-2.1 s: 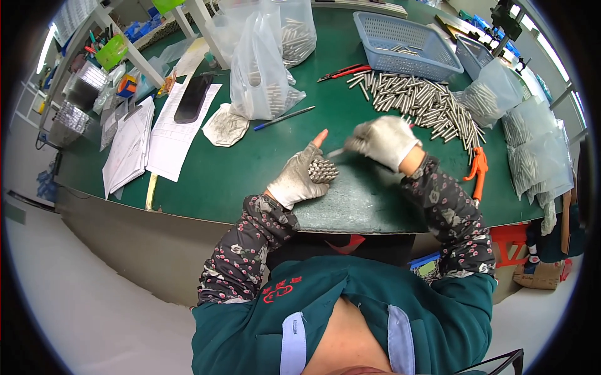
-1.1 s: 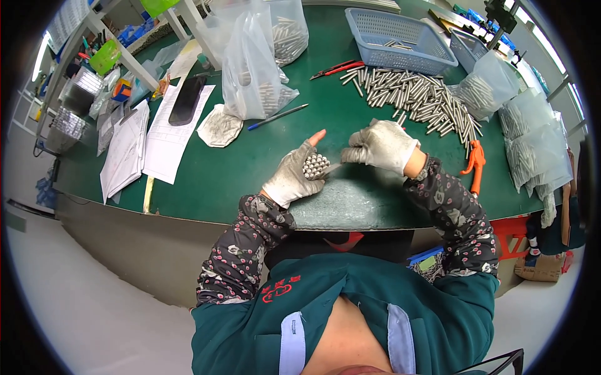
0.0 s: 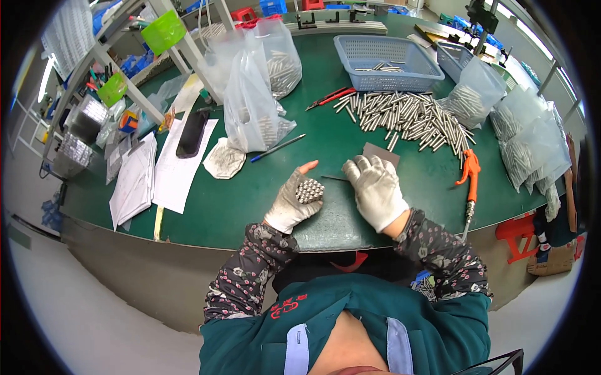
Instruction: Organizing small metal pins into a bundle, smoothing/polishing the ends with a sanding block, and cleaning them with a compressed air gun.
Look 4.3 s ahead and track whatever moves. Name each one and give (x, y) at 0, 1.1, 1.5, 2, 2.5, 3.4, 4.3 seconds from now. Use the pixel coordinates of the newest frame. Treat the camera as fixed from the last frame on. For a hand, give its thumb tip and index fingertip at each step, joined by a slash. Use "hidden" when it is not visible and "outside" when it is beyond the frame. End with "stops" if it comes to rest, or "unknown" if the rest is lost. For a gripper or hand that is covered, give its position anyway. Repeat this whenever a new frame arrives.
bundle of metal pins: (309, 191) (325, 189) (330, 191) (322, 190) (322, 187) hidden (319, 191)
brown sanding block: (381, 155) (381, 155) (373, 159) (357, 148) (355, 143) (323, 182) (369, 159)
left hand: (322, 208)/(315, 163) (340, 205)/(328, 162) (333, 201)/(328, 170) (334, 201)/(325, 179) (332, 200)/(323, 169) (330, 202)/(323, 180) (329, 203)/(321, 185)
right hand: (359, 185)/(350, 163) (322, 203)/(323, 179) (378, 173)/(382, 139) (345, 178)/(349, 155) (340, 170)/(344, 154) (328, 188)/(333, 172) (360, 177)/(364, 157)

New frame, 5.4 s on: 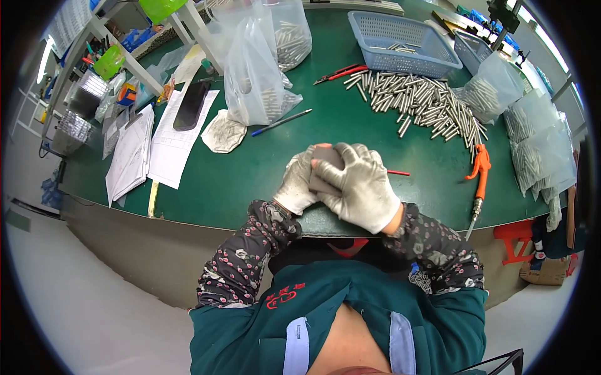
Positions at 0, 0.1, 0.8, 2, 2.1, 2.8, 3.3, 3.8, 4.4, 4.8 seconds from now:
bundle of metal pins: (328, 169) (328, 169) (327, 171) (317, 172) (311, 167) (319, 177) (320, 178) (320, 175) (315, 162) (312, 162)
brown sanding block: (327, 170) (365, 124) (378, 140) (378, 140) (378, 140) (378, 140) (378, 140) (378, 140) (371, 135) (348, 127)
left hand: (337, 185)/(329, 147) (336, 183)/(329, 147) (337, 187)/(327, 144) (324, 181)/(318, 163) (322, 178)/(315, 160) (332, 189)/(327, 165) (330, 189)/(324, 162) (331, 185)/(324, 162) (323, 171)/(315, 153) (319, 167)/(311, 150)
right hand: (334, 169)/(336, 147) (343, 151)/(348, 135) (327, 190)/(334, 158) (336, 152)/(324, 154) (335, 151)/(324, 157) (327, 146)/(303, 154) (321, 154)/(304, 154) (325, 152)/(307, 156) (361, 151)/(366, 122) (341, 144)/(344, 125)

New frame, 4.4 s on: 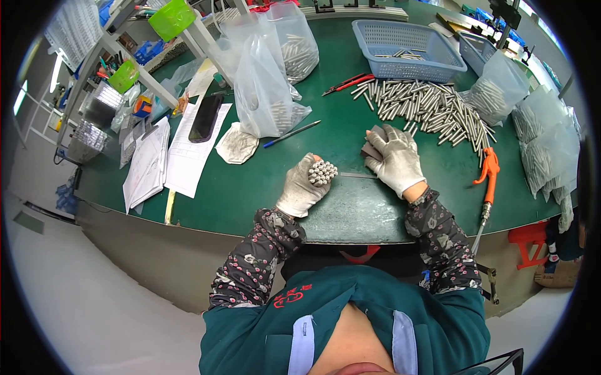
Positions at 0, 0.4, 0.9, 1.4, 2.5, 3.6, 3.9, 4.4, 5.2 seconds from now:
bundle of metal pins: (322, 172) (319, 173) (322, 172) (322, 174) (316, 173) (316, 171) (307, 173) (312, 175) (317, 171)
brown sanding block: (375, 143) (351, 137) (358, 133) (356, 134) (360, 153) (360, 155) (328, 177) (330, 152) (355, 142)
right hand: (366, 160)/(370, 131) (344, 154)/(347, 135) (340, 156)/(342, 137) (345, 145)/(348, 130) (357, 169)/(357, 146) (356, 166)/(358, 145) (329, 193)/(327, 163) (323, 174)/(322, 153) (350, 157)/(352, 135)

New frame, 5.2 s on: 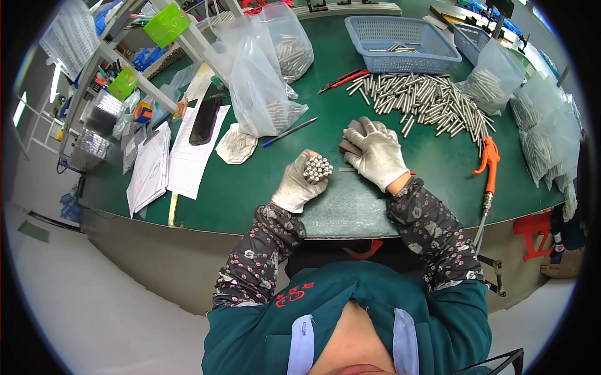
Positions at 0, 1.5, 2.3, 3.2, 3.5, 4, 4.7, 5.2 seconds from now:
bundle of metal pins: (317, 169) (316, 172) (317, 171) (312, 173) (313, 171) (316, 180) (313, 260) (314, 264)
brown sanding block: (354, 138) (365, 146) stops
orange air gun: (490, 157) (490, 157) (490, 157) (498, 159) (502, 180) (458, 274) (383, 267) (375, 260)
single metal pin: hidden (323, 162) (394, 50) hidden hidden hidden hidden hidden
left hand: (330, 184)/(323, 162) (327, 185)/(321, 163) (327, 184)/(321, 163) (322, 185)/(314, 166) (323, 182)/(316, 163) (323, 191)/(319, 172) (315, 268)/(315, 253) (319, 271)/(319, 252)
right hand: (349, 153)/(351, 132) (333, 172)/(333, 162) (403, 63)/(400, 56) (492, 177)/(494, 179) (488, 206)/(475, 183) (461, 302)/(419, 295) (385, 282)/(401, 277) (381, 271)/(386, 252)

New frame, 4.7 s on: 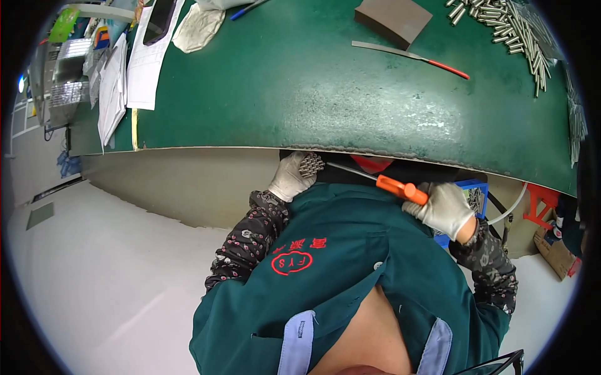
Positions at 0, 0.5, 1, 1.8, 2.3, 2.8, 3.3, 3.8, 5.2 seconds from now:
bundle of metal pins: (311, 165) (311, 169) (312, 169) (314, 167) (313, 168) (312, 165) (312, 168) (321, 158) (320, 156)
orange air gun: (400, 189) (391, 179) (390, 179) (388, 176) (394, 178) (394, 177) (387, 176) (388, 174) (389, 171)
left hand: (313, 175)/(314, 156) (318, 180)/(318, 155) (316, 179)/(314, 154) (315, 176)/(314, 156) (316, 175)/(316, 154) (317, 176)/(317, 154) (317, 177)/(317, 150) (319, 162)/(328, 148) (321, 171)/(325, 152)
right hand: (401, 211)/(419, 205) (397, 195)/(405, 169) (393, 197)/(412, 191) (390, 197)/(408, 190) (394, 196)/(412, 189) (396, 198)/(414, 193) (395, 195)/(401, 171) (395, 190)/(401, 175) (395, 191)/(412, 183)

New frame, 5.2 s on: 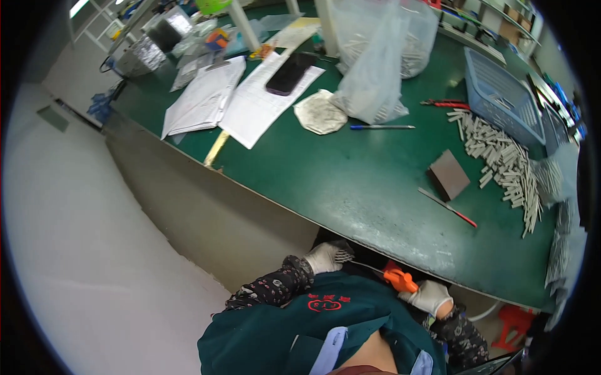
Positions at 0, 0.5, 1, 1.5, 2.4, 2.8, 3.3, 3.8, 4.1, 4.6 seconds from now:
bundle of metal pins: (344, 254) (337, 253) (331, 250) (336, 261) (386, 169) (389, 167) (385, 168) (386, 168) (386, 170) (385, 173)
orange air gun: (399, 279) (401, 282) (541, 252) (536, 248) (535, 238) stops
left hand: (340, 266)/(349, 253) (335, 264)/(343, 249) (330, 262)/(333, 252) (337, 277)/(344, 257) (393, 192)/(396, 160) (394, 191)/(391, 160) (393, 194)/(398, 163) (396, 191)/(399, 156) (395, 194)/(402, 157) (394, 195)/(403, 156)
right hand: (397, 296)/(409, 295) (398, 299)/(411, 300) (527, 261)/(521, 261) (530, 252)/(536, 251) (460, 213)/(466, 191) (392, 178)/(402, 161) (387, 178)/(397, 160) (389, 179)/(396, 161) (389, 181)/(396, 162) (388, 185)/(396, 164)

